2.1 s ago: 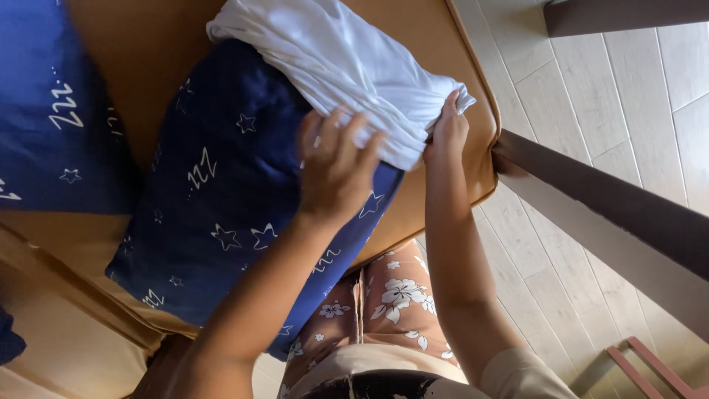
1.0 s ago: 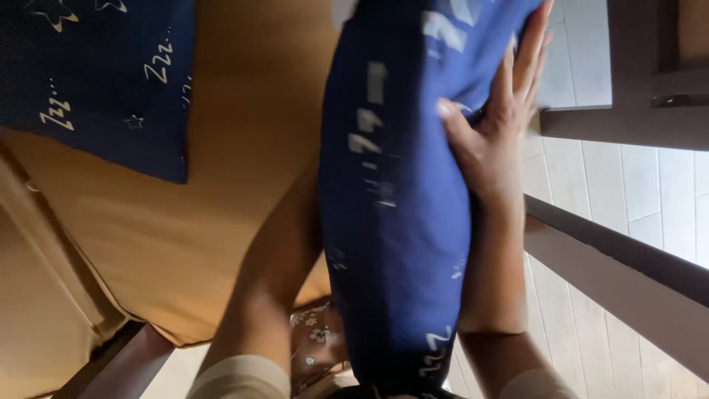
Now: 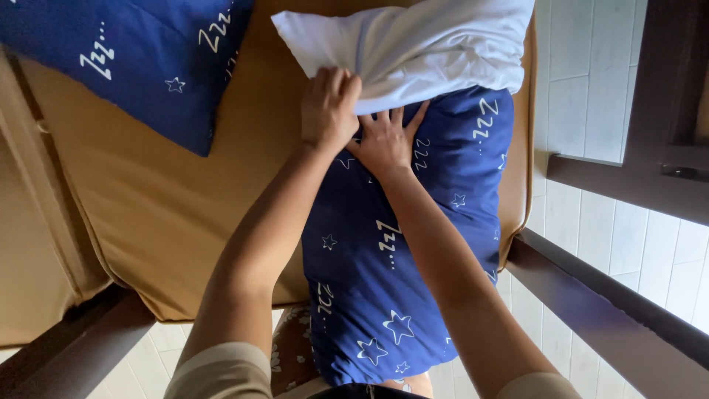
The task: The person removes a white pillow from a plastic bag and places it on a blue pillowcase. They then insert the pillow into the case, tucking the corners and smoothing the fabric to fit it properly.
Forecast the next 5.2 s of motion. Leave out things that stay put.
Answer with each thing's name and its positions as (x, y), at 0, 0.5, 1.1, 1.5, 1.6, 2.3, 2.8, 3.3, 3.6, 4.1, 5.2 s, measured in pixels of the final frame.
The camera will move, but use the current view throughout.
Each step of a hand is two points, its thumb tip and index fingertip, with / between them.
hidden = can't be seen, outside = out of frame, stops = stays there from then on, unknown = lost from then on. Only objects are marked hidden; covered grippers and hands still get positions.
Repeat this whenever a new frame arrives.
navy star-patterned pillow: (408, 211) (403, 226) (412, 223) (425, 237) (408, 238) (395, 239) (430, 247) (461, 196) (443, 191) (413, 231) (433, 220)
white pillowcase: (415, 50) (413, 80) (400, 75) (424, 69) (424, 67) (404, 83) (421, 66) (464, 11) (448, 27) (440, 81) (451, 62)
left hand: (348, 91)/(350, 77) (365, 152)/(369, 147) (339, 162)/(344, 156) (431, 115)/(455, 81) (461, 101)/(471, 84) (459, 170)/(460, 137) (517, 150)/(488, 77) (368, 117)/(376, 107) (364, 103)/(352, 61) (453, 163)/(468, 154) (489, 96)/(508, 78)
right hand: (343, 136)/(360, 93) (345, 131)/(365, 100) (362, 151)/(366, 120) (464, 169)/(520, 118) (444, 174)/(498, 129) (450, 186)/(450, 174) (462, 199)/(461, 176) (376, 185)/(403, 114) (371, 164)/(388, 101) (366, 147)/(385, 106) (473, 187)/(539, 134)

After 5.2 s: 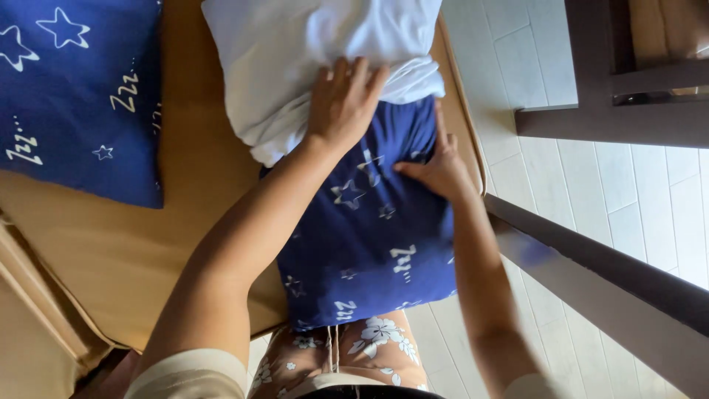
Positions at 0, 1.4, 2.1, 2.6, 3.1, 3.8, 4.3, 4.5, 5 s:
navy star-patterned pillow: (371, 211) (392, 183) (360, 203) (361, 202) (383, 209) (332, 209) (330, 215) (379, 181) (346, 169)
white pillowcase: (321, 61) (379, 7) (353, 42) (362, 61) (349, 82) (360, 79) (357, 54) (366, 5) (295, 27)
left hand: (370, 82)/(378, 62) (283, 110)/(282, 96) (316, 98)/(317, 90) (270, 136)/(271, 129) (350, 154)/(347, 118) (400, 170)/(396, 153) (381, 164)/(338, 101) (318, 138)/(283, 98) (258, 135)/(225, 114)
right hand: (400, 169)/(445, 103) (297, 186)/(318, 109) (315, 150)/(335, 101) (327, 123)/(367, 90) (432, 153)/(454, 125) (371, 149)/(387, 121) (409, 165)/(420, 143) (366, 175)/(403, 93) (283, 182)/(289, 112)

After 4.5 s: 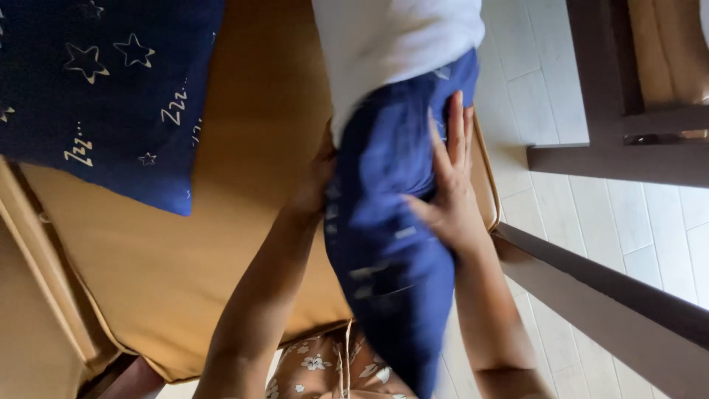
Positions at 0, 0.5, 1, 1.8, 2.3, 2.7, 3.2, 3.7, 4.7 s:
navy star-patterned pillow: (397, 199) (365, 188) (369, 201) (390, 211) (377, 225) (348, 225) (338, 231) (392, 220) (405, 214)
white pillowcase: (393, 42) (327, 59) (330, 80) (331, 102) (342, 108) (344, 115) (338, 114) (396, 94) (362, 116)
left hand: (341, 158)/(310, 121) (285, 153)/(257, 132) (395, 125)/(404, 110) (296, 198)/(301, 191) (393, 150)/(398, 113) (456, 178)/(448, 172) (364, 199)/(328, 152) (305, 169)/(301, 144) (336, 208)/(326, 202)
right hand: (386, 191)/(424, 118) (304, 198)/(316, 134) (319, 172)/(321, 140) (326, 169)/(346, 136) (408, 198)/(431, 145) (386, 184)/(396, 172) (421, 229)/(413, 224) (375, 247)/(395, 229) (364, 200)/(365, 180)

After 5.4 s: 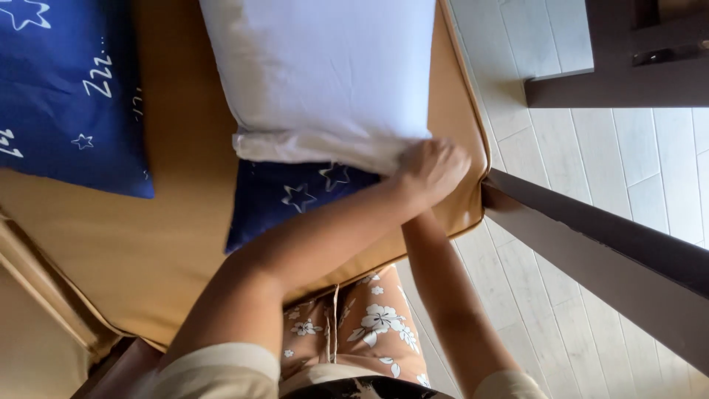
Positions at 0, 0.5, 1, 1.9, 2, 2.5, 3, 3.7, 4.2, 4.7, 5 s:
navy star-patterned pillow: (310, 194) (317, 203) (366, 114) (391, 131) (384, 131) (335, 148) (351, 175) (361, 148) (329, 187) (308, 180) (234, 164)
white pillowcase: (327, 78) (322, 73) (320, 10) (322, 49) (327, 47) (339, 56) (337, 81) (361, 78) (302, 117) (293, 121) (293, 122)
left hand: (450, 147)/(443, 151) (340, 153)/(288, 104) (256, 117)/(264, 103) (306, 151)/(305, 133) (341, 130)/(338, 101) (487, 88)/(478, 94) (282, 143)/(285, 132) (277, 158)/(264, 135) (262, 198)/(254, 195) (348, 166)/(350, 154) (332, 148)/(337, 135)
right hand: (368, 160)/(378, 139) (406, 178)/(397, 170) (292, 198)/(287, 145) (354, 129)/(367, 101) (418, 115)/(451, 94) (429, 130)/(450, 117) (423, 164)/(431, 158) (325, 158)/(319, 142) (378, 176)/(394, 159) (385, 160)/(397, 163) (376, 210)/(387, 215)

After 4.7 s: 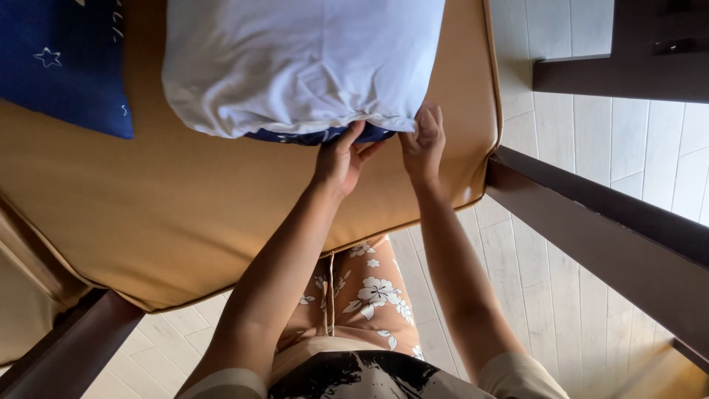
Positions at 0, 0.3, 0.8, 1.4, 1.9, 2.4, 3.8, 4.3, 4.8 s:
navy star-patterned pillow: (316, 135) (235, 105) (339, 123) (366, 127) (366, 124) (366, 125) (386, 122) hidden hidden
white pillowcase: (305, 64) (308, 61) (337, 62) (357, 79) (358, 86) (356, 86) (364, 85) (353, 85) (355, 84)
left hand: (362, 124)/(363, 112) (347, 100)/(353, 86) (266, 122)/(244, 119) (280, 164)/(276, 157) (286, 163)/(290, 152) (276, 159)/(275, 156) (239, 134)/(243, 136) (234, 136)/(235, 133) (216, 128)/(218, 123)
right hand: (401, 122)/(415, 126) (390, 175)/(403, 180) (416, 155)/(433, 154) (320, 143)/(327, 125) (297, 163)/(299, 157) (298, 159)/(299, 155) (381, 133)/(382, 133) (332, 142)/(337, 136) (355, 138)/(357, 136)

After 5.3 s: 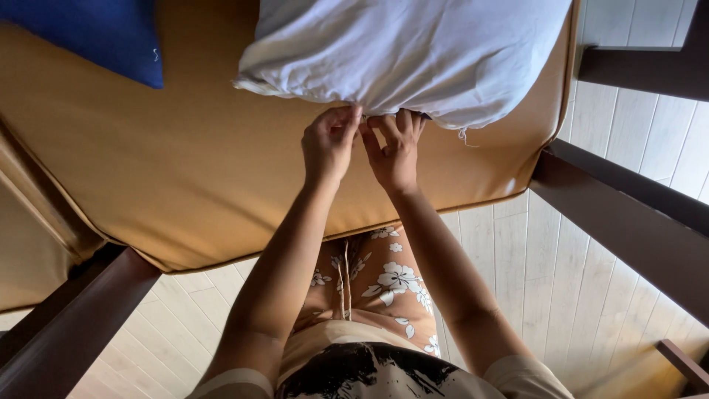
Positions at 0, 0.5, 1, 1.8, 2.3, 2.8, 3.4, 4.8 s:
white pillowcase: (408, 55) (399, 56) (390, 55) (404, 47) (407, 42) (387, 38) (373, 36) (294, 95)
left hand: (360, 111)/(352, 117) (354, 92)/(355, 105) (342, 92)/(344, 103) (386, 116)/(379, 110) (391, 121)/(382, 109) (344, 76)/(344, 88) (336, 77)/(344, 85) (378, 120)/(355, 66)
right hand: (363, 128)/(369, 120) (369, 124)/(371, 118) (385, 119)/(384, 107) (400, 88)/(400, 76) (389, 104)/(393, 107) (424, 106)/(424, 105) (443, 137)/(445, 144) (385, 30)/outside

